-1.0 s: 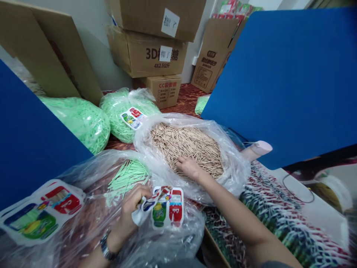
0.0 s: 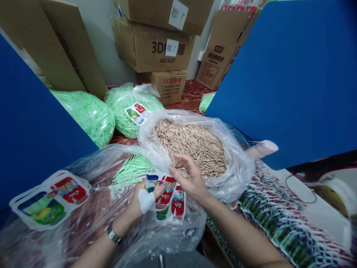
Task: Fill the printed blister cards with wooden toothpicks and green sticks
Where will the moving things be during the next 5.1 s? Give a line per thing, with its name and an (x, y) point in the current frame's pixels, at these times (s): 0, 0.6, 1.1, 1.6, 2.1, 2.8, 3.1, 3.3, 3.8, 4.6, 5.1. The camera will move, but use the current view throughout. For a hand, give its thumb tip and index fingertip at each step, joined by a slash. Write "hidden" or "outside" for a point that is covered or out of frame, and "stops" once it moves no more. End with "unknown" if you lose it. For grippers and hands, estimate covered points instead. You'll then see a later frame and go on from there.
printed cola and lime pouch card: (160, 188) (161, 187) (160, 192) (152, 187) (147, 196) (138, 201) (139, 200) (136, 201) (126, 200) (130, 182) (128, 172)
bunch of green sticks: hidden hidden hidden hidden hidden (139, 163) (139, 163) (138, 161) (134, 155) (138, 155) hidden
left hand: (165, 189)/(164, 185) (168, 192)/(163, 183) (164, 190)/(160, 183) (154, 182)/(153, 181) (149, 202)/(144, 207) (137, 213)/(128, 219) (137, 213)/(129, 218) (134, 212)/(126, 219) (126, 210)/(118, 219) (132, 188)/(128, 196) (127, 187)/(130, 188)
right hand: (172, 170)/(174, 156) (170, 165)/(169, 159) (170, 166)/(170, 162) (190, 150)/(188, 144) (150, 198)/(151, 190) (141, 166)/(142, 166) (143, 165)/(142, 165) (139, 167)/(140, 166) (132, 158)/(133, 161) (132, 163)/(124, 167) (132, 172)/(129, 156)

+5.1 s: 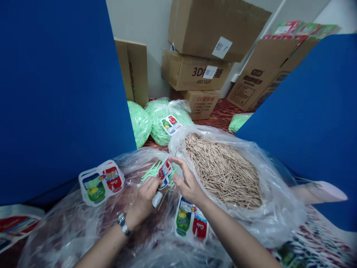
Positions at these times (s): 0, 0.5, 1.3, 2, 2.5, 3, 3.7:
printed cola and lime pouch card: (164, 174) (145, 180) (148, 188) (149, 195) (155, 213) (145, 253) (131, 240)
few green sticks: hidden hidden (163, 174) (166, 174) (173, 227) (153, 231) hidden
left hand: (162, 188)/(164, 189) (145, 192)/(141, 194) (143, 205)/(147, 202) (144, 216)/(147, 209) (146, 233)/(151, 223) (148, 260)/(148, 250) (132, 233)/(130, 220)
right hand: (173, 174)/(170, 160) (169, 167)/(166, 166) (166, 181)/(164, 179) (169, 180)/(163, 170) (180, 229)/(194, 212) (167, 233)/(160, 203) (146, 211)/(148, 206)

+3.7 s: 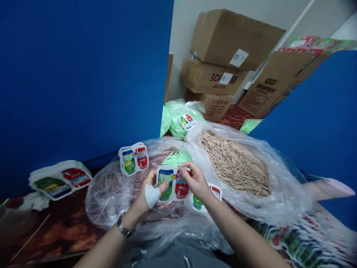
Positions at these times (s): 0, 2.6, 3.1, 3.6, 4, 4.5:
printed cola and lime pouch card: (172, 184) (156, 151) stops
printed cola and lime pouch card: (205, 199) hidden (188, 192) (192, 191) (191, 189) (192, 184)
right hand: (180, 169)/(179, 169) (231, 158)/(230, 161) (224, 172)/(223, 171) (225, 170)/(223, 171) (236, 164)/(233, 165) (234, 157)/(230, 162)

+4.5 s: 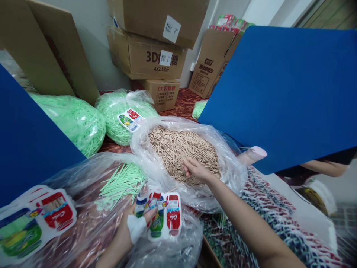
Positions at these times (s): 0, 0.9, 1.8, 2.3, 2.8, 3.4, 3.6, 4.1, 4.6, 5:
printed cola and lime pouch card: (148, 207) (161, 183) (165, 177) (151, 183) (155, 189) (151, 194) (149, 194) (145, 200) (127, 216) (135, 216)
bunch of wooden toothpicks: (185, 162) (177, 164) hidden hidden hidden hidden hidden hidden hidden hidden
few wooden toothpicks: hidden hidden hidden (173, 182) (173, 172) hidden hidden hidden hidden hidden
left hand: (156, 208)/(154, 207) (165, 188)/(162, 191) (161, 182)/(162, 183) (154, 188)/(148, 192) (157, 196)/(152, 199) (154, 195)/(156, 194) (151, 192)/(153, 189) (149, 197)/(147, 192) (134, 221)/(123, 231) (134, 231)/(120, 240)
right hand: (184, 161)/(182, 165) (177, 164)/(169, 162) (183, 165)/(177, 152) (175, 188)/(174, 189) (175, 176)/(174, 162) (161, 182)/(158, 175) (161, 181)/(158, 173) (155, 188)/(152, 175) (133, 206)/(133, 209) (134, 175)/(133, 176)

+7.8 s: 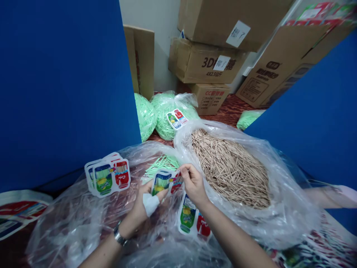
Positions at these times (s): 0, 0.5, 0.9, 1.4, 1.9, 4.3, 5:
printed cola and lime pouch card: (168, 184) (137, 180) (113, 177) stops
printed cola and lime pouch card: (195, 218) (196, 213) (199, 203) (189, 206) (186, 198) (192, 193) (197, 187)
bunch of wooden toothpicks: hidden hidden hidden hidden hidden (213, 160) (224, 168)
right hand: (182, 169)/(178, 171) (202, 204)/(208, 199) (209, 190)/(208, 191) (195, 197)/(196, 198) (219, 185)/(215, 177) (214, 162)/(212, 163) (229, 163)/(221, 164)

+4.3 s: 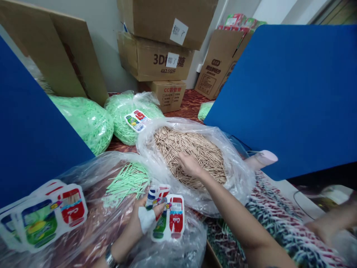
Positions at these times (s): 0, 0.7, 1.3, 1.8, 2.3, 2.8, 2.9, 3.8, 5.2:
printed cola and lime pouch card: (157, 199) (160, 192) (152, 195) (134, 214) (139, 226) (134, 225) (134, 226) (124, 215) (118, 206)
bunch of wooden toothpicks: (176, 158) (175, 169) hidden hidden hidden hidden hidden hidden hidden
bunch of green sticks: hidden hidden hidden hidden (120, 182) (116, 182) (117, 182) (129, 162) (117, 200)
left hand: (165, 204)/(163, 200) (165, 200)/(165, 192) (156, 200)/(150, 196) (139, 221)/(140, 223) (139, 241)/(126, 253) (135, 242)/(120, 255) (134, 242)/(119, 256) (125, 224)/(118, 234) (119, 216)/(118, 215)
right hand: (177, 160)/(176, 161) (178, 163)/(174, 165) (162, 186)/(152, 175) (133, 220)/(146, 213) (121, 191)/(122, 182) (118, 185)/(119, 184) (120, 185)/(120, 184) (124, 164)/(126, 164) (125, 178)/(123, 177)

